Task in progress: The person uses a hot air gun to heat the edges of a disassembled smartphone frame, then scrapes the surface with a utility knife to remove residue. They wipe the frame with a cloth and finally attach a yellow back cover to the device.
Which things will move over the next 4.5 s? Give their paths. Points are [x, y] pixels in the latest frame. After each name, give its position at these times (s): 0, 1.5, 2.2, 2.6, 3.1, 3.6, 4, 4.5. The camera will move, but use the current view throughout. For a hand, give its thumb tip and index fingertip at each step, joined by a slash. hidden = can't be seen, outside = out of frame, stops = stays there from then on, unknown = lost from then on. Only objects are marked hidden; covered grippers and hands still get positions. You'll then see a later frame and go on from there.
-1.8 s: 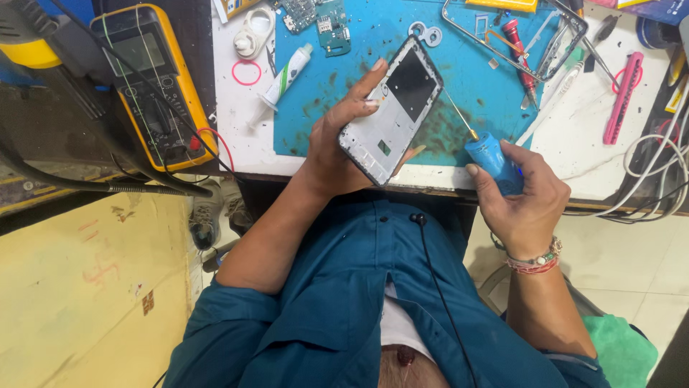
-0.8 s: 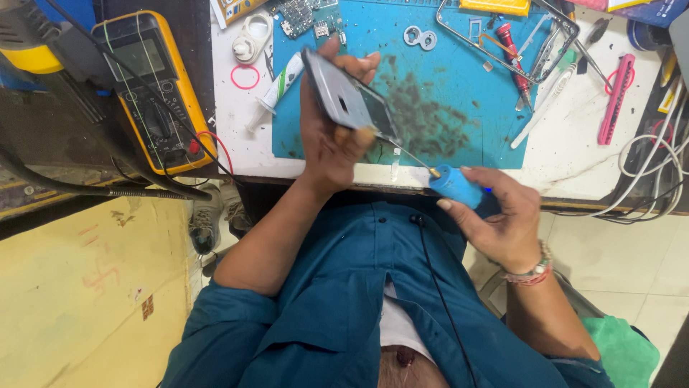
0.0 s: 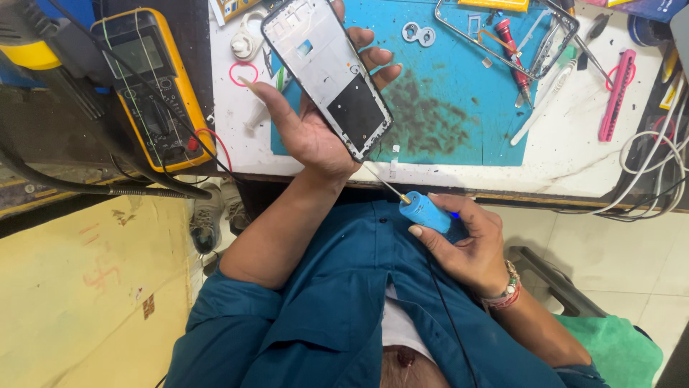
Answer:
smartphone frame: [326, 75] [316, 72] [308, 72] [312, 75] [389, 103] [393, 106] [385, 93] [396, 107]
blue rotary tool with metal rod: [436, 218] [423, 216] [433, 210] [434, 212] [461, 211] [459, 214] [467, 214] [462, 209]
left hand: [248, 94]/[337, 19] [239, 111]/[320, 17] [254, 84]/[310, 19] [256, 82]/[315, 20] [349, 56]/[426, 71] [356, 57]/[431, 69] [344, 45]/[422, 54] [364, 59]/[436, 75]
right hand: [417, 230]/[433, 198] [405, 227]/[419, 198] [415, 215]/[441, 190] [416, 219]/[442, 194] [441, 223]/[453, 192] [438, 227]/[450, 195] [445, 220]/[463, 195] [444, 221]/[455, 192]

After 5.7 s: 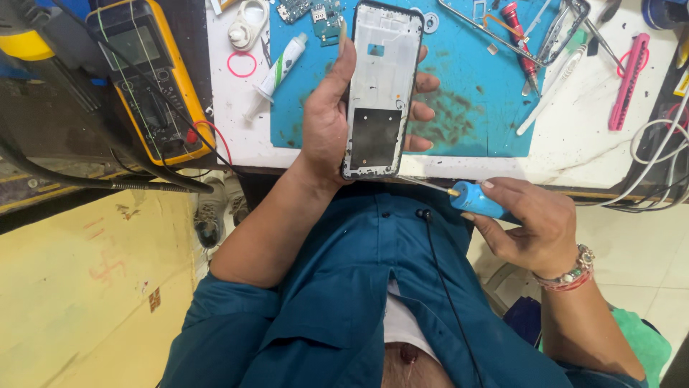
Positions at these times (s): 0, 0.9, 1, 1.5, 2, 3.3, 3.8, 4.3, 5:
smartphone frame: [382, 92] [382, 91] [381, 90] [378, 91] [382, 109] [391, 125] [387, 138] [409, 116] [413, 119]
blue rotary tool with metal rod: [489, 204] [494, 204] [494, 203] [489, 207] [491, 195] [683, 85] [687, 96] stops
pink utility knife: [629, 82] [629, 82] [629, 82] [629, 82] [629, 82] [629, 82] [686, 78] [556, 97] [469, 89]
left hand: [339, 45]/[420, 49] [337, 47]/[414, 50] [337, 48]/[412, 48] [331, 49]/[405, 48] [334, 71]/[415, 64] [425, 162]/[370, 119] [402, 205]/[355, 119] [403, 184]/[392, 118] [398, 187]/[373, 115]
right hand: [470, 212]/[487, 187] [472, 213]/[492, 188] [472, 211]/[492, 188] [468, 214]/[487, 191] [470, 196]/[496, 177] [650, 99]/[676, 79] [655, 103]/[670, 85] [551, 108]/[538, 100] [471, 93]/[471, 82]

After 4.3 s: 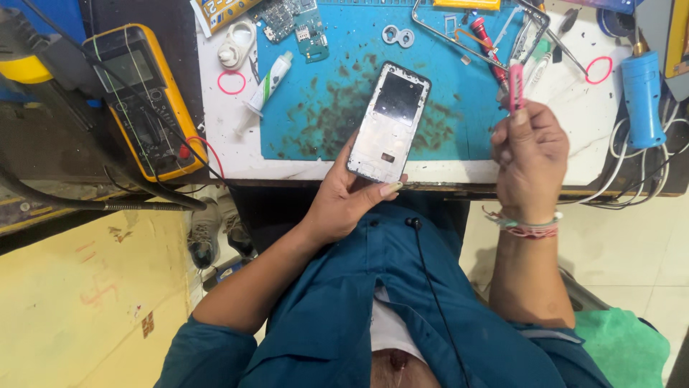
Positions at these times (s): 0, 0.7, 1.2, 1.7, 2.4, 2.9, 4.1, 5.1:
pink utility knife: [516, 99] [436, 95] hidden hidden hidden hidden hidden hidden
left hand: [388, 188]/[374, 127] [384, 192]/[357, 125] [387, 194]/[364, 126] [385, 190]/[363, 129] [386, 187]/[362, 126] stops
right hand: [520, 111]/[508, 104] [444, 100]/[443, 90] [399, 76]/[401, 65] [393, 83]/[393, 72] [385, 116]/[384, 105] [404, 77]/[394, 67] [394, 76]/[393, 68] [392, 77]/[389, 69]

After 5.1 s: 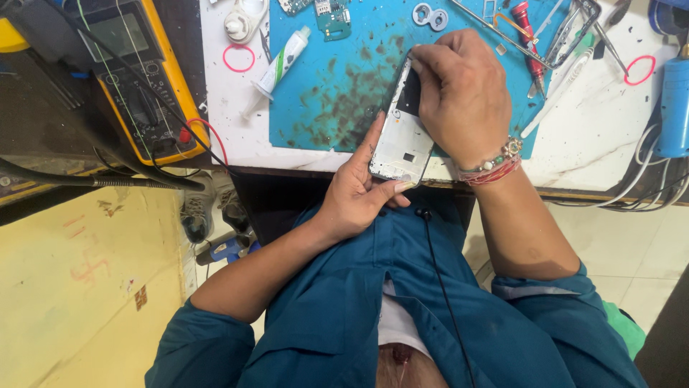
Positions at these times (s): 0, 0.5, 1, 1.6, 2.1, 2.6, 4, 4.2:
smartphone frame: [407, 121] [413, 113] [418, 118] [404, 102] [403, 98] [397, 92] [402, 88] [402, 89]
pink utility knife: hidden hidden hidden [486, 134] [519, 138] [482, 144] [522, 115] [488, 161]
left hand: [400, 184]/[379, 113] [399, 185]/[377, 116] [396, 185]/[382, 116] [395, 164]/[340, 98] [370, 121]/[370, 102] [370, 123]/[368, 92] [381, 129]/[378, 94] [381, 128]/[379, 94]
right hand: [421, 65]/[418, 55] [404, 138]/[390, 117] [406, 192]/[388, 170] [473, 124]/[471, 98] [524, 121]/[513, 87] [485, 152]/[477, 113] [450, 77]/[441, 71] [413, 131]/[405, 115]

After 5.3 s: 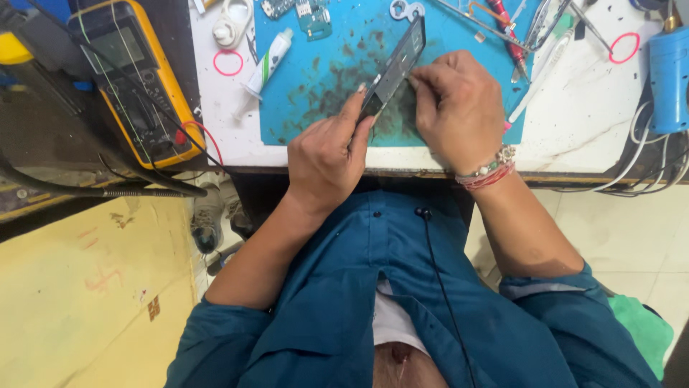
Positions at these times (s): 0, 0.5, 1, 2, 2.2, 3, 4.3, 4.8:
smartphone frame: [388, 80] [388, 79] [389, 80] [392, 74] [390, 75] [388, 69] [393, 64] [392, 65]
pink utility knife: [505, 125] [496, 137] [493, 141] [519, 92] [474, 152] [486, 132] hidden [505, 114]
left hand: [370, 122]/[361, 87] [369, 122]/[362, 86] [370, 119]/[363, 83] [372, 122]/[365, 86] [373, 120]/[364, 81] [372, 114]/[363, 77] stops
right hand: [415, 91]/[412, 86] [409, 113]/[398, 102] [405, 121]/[394, 106] [426, 78]/[419, 72] [400, 136]/[391, 120] [403, 103]/[396, 95] [450, 64]/[447, 41] [428, 77]/[421, 73]

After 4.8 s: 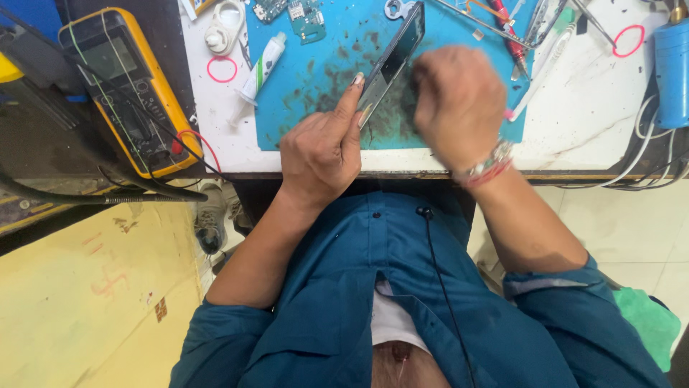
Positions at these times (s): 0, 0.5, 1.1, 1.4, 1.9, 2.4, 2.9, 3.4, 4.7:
pink utility knife: [507, 113] [466, 160] [475, 141] [465, 159] [519, 67] [471, 153] [519, 89] [517, 89] [499, 113]
right hand: [427, 77]/[420, 74] [389, 142]/[380, 125] [396, 125]/[383, 112] [385, 139]/[376, 122] [434, 37]/[425, 35] [390, 136]/[385, 126] [432, 39]/[430, 38] [432, 41]/[429, 39] [413, 71]/[407, 66]

